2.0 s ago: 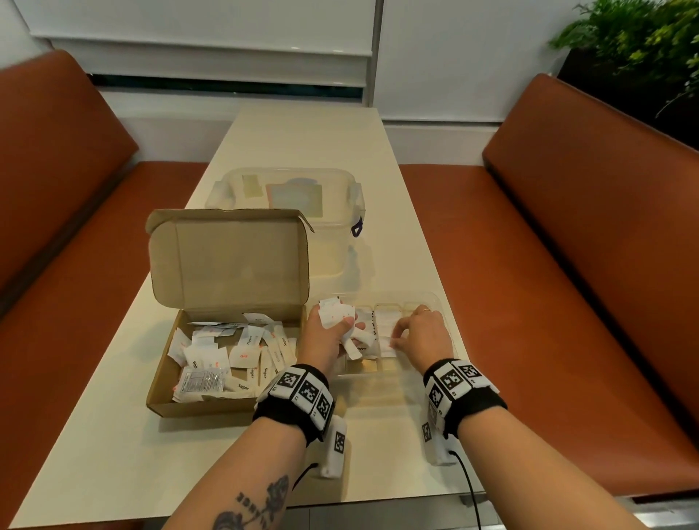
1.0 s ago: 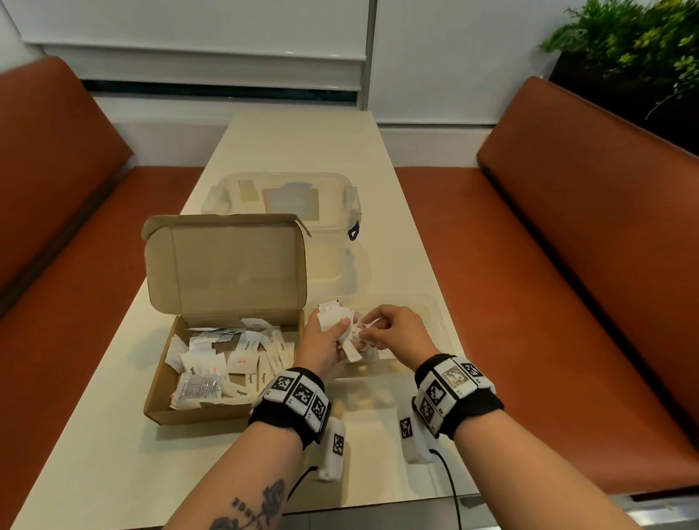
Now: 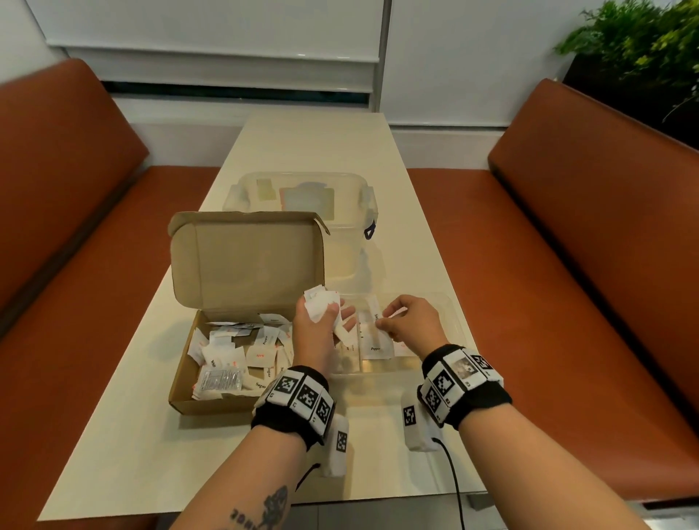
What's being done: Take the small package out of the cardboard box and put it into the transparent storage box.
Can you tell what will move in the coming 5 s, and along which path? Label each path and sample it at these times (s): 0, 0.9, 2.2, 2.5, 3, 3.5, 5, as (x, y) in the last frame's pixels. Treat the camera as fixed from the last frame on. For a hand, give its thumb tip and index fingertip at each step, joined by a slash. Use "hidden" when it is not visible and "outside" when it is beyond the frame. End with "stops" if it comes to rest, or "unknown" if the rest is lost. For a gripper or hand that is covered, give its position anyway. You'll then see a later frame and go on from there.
bunch of small white packets: (322, 305) (298, 309) (355, 319) (377, 331) (383, 324) (385, 324) (359, 317)
left hand: (333, 304)/(323, 288) (308, 306)/(299, 295) (366, 317)/(363, 303) (371, 311)/(381, 318) (383, 317)/(375, 314) (377, 313)/(386, 317) (361, 314)/(363, 305)
right hand: (378, 324)/(385, 318) (352, 329)/(349, 328) (368, 315)/(370, 298) (387, 327)/(386, 312) (385, 332)/(389, 314) (383, 338)/(397, 320) (403, 337)/(406, 339)

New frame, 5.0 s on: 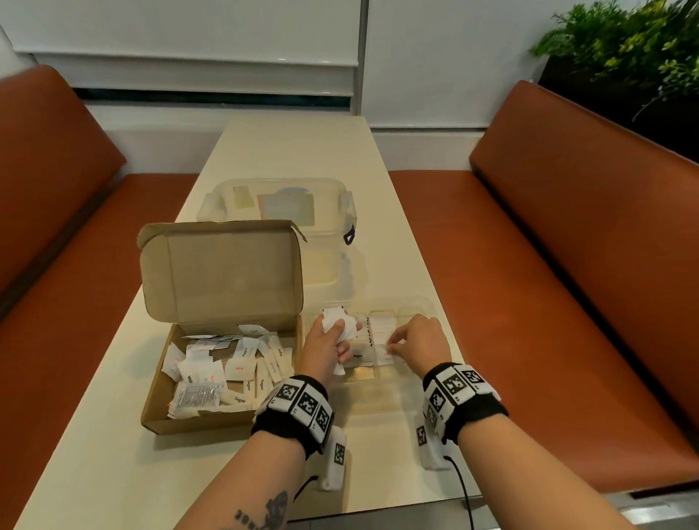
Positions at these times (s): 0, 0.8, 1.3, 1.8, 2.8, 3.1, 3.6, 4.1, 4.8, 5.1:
bunch of small white packets: (340, 325) (346, 325) (351, 333) (348, 329) (344, 329) (345, 328) (346, 328) (347, 330) (349, 330) (344, 326)
small white packet with red print: hidden hidden hidden hidden hidden hidden hidden hidden (358, 333) (382, 325)
left hand: (341, 322)/(344, 312) (351, 329)/(350, 316) (341, 319)/(354, 327) (337, 328)/(353, 327) (331, 327)/(348, 325) (331, 328)/(346, 322) (331, 327)/(345, 325) (333, 325)/(347, 326) (345, 314)/(352, 320) (339, 320)/(348, 319)
right hand: (385, 343)/(389, 345) (374, 326)/(377, 320) (350, 339)/(344, 316) (365, 336)/(372, 338) (386, 341)/(383, 345) (385, 347)/(383, 348) (401, 344)/(393, 342) (370, 324)/(371, 317) (360, 336)/(362, 325) (390, 319)/(392, 323)

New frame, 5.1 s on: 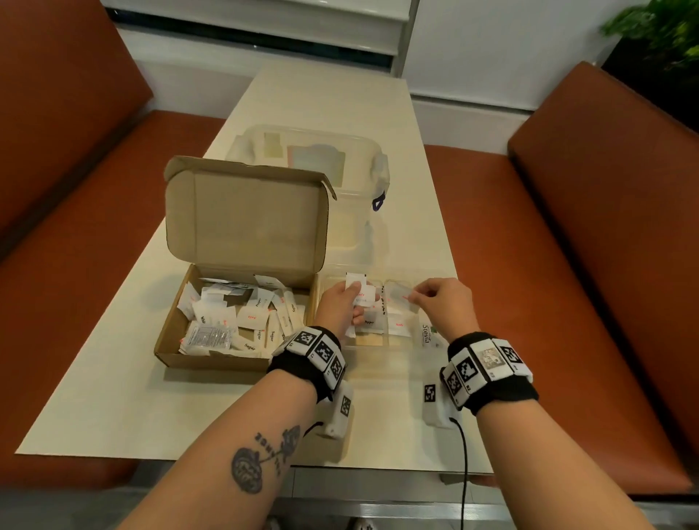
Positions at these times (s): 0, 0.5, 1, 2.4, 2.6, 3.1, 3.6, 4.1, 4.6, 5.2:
bunch of small white packets: (360, 292) (360, 292) (362, 292) (358, 289) (358, 288) (361, 289) (371, 298) (355, 282) (355, 285) (344, 278)
small white packet with dark print: hidden hidden hidden hidden hidden hidden (378, 295) (385, 291) (376, 293) (366, 309)
left hand: (357, 285)/(365, 286) (356, 286)/(365, 287) (355, 283)/(367, 288) (353, 281)/(367, 283) (353, 280)/(366, 282) (355, 280)/(369, 284) (373, 280)/(383, 289) (373, 293)/(372, 287) (375, 279)/(368, 271) (352, 271)/(361, 277)
right hand: (409, 292)/(410, 296) (400, 318)/(403, 320) (403, 320)/(410, 314) (408, 316)/(404, 319) (404, 320)/(403, 315) (404, 320)/(405, 315) (385, 285)/(385, 288) (390, 296)/(395, 292) (373, 298)/(380, 291) (374, 309)/(366, 312)

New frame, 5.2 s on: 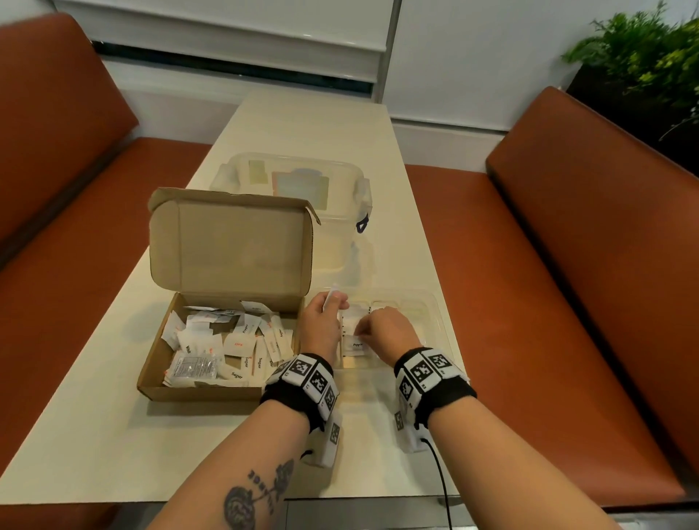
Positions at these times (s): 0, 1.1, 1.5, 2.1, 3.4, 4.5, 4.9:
narrow white sachet: hidden (331, 295) (335, 320) (326, 333) hidden hidden hidden
left hand: (338, 293)/(347, 299) (327, 284)/(345, 279) (299, 312)/(303, 309) (310, 312)/(304, 314) (226, 313)/(214, 309) (229, 378)/(210, 347) (207, 359)/(197, 349)
right hand: (362, 331)/(354, 334) (329, 321)/(344, 313) (334, 328)/(344, 326) (326, 342)/(330, 324) (261, 373)/(270, 365) (259, 386)/(270, 379) (261, 388)/(274, 385)

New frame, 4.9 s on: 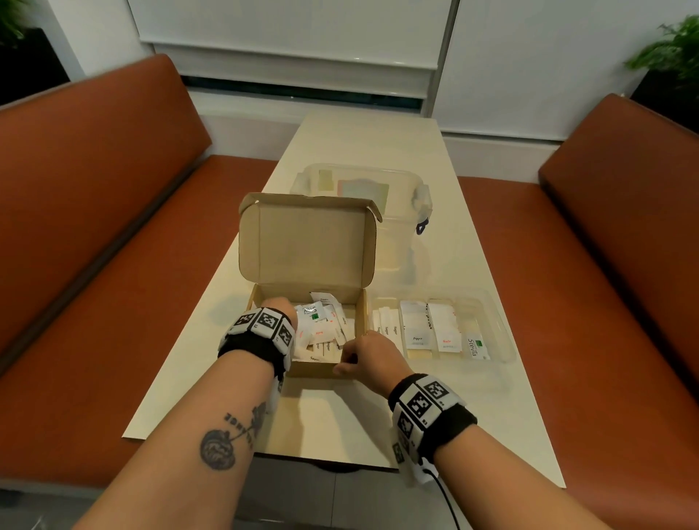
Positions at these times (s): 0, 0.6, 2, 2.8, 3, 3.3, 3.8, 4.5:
handful of mixed white packets: hidden (308, 285) (330, 313) (308, 305) (307, 301) (307, 284) (329, 302) (352, 300)
left hand: (285, 339)/(275, 331) (306, 292)/(293, 279) (322, 294)/(326, 303) (274, 282)/(268, 291) (263, 277)/(265, 286) (287, 269)/(291, 271) (308, 282)/(314, 279) (336, 295)/(346, 287)
right hand: (333, 366)/(343, 365) (330, 319)/(338, 310) (351, 298)/(354, 281) (346, 319)/(344, 311) (343, 329)/(333, 322) (337, 322)/(328, 319) (344, 317)/(338, 312) (363, 296)/(359, 287)

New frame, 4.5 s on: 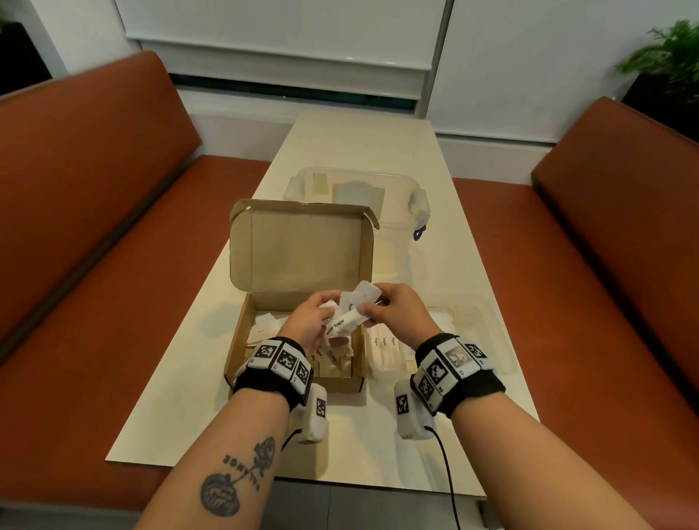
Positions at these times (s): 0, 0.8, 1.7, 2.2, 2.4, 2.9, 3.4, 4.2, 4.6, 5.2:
handful of mixed white packets: (348, 310) (348, 305) (347, 303) (395, 304) (398, 313) (397, 316) (399, 316) (399, 325) (397, 321) (397, 320)
small white packet with red print: hidden hidden (410, 307) (456, 339) (453, 335) (454, 338) (455, 341) (455, 341) hidden hidden
small white packet with red print: hidden hidden hidden hidden hidden hidden hidden (447, 306) (442, 336) (441, 335)
left hand: (332, 305)/(342, 296) (349, 292)/(349, 289) (351, 301)/(349, 296) (403, 303)/(400, 294) (403, 312)/(401, 305) (403, 315)/(401, 306) (404, 316)/(403, 308) (408, 319)/(408, 314) (403, 313)/(406, 310) (403, 315)/(404, 310)
right hand: (360, 306)/(356, 297) (374, 300)/(367, 295) (419, 312)/(414, 291) (455, 342)/(461, 339) (452, 352)/(453, 347) (452, 358)/(449, 348) (451, 345)/(453, 342) (451, 304)/(446, 302) (443, 353)/(445, 350) (454, 359)/(452, 347)

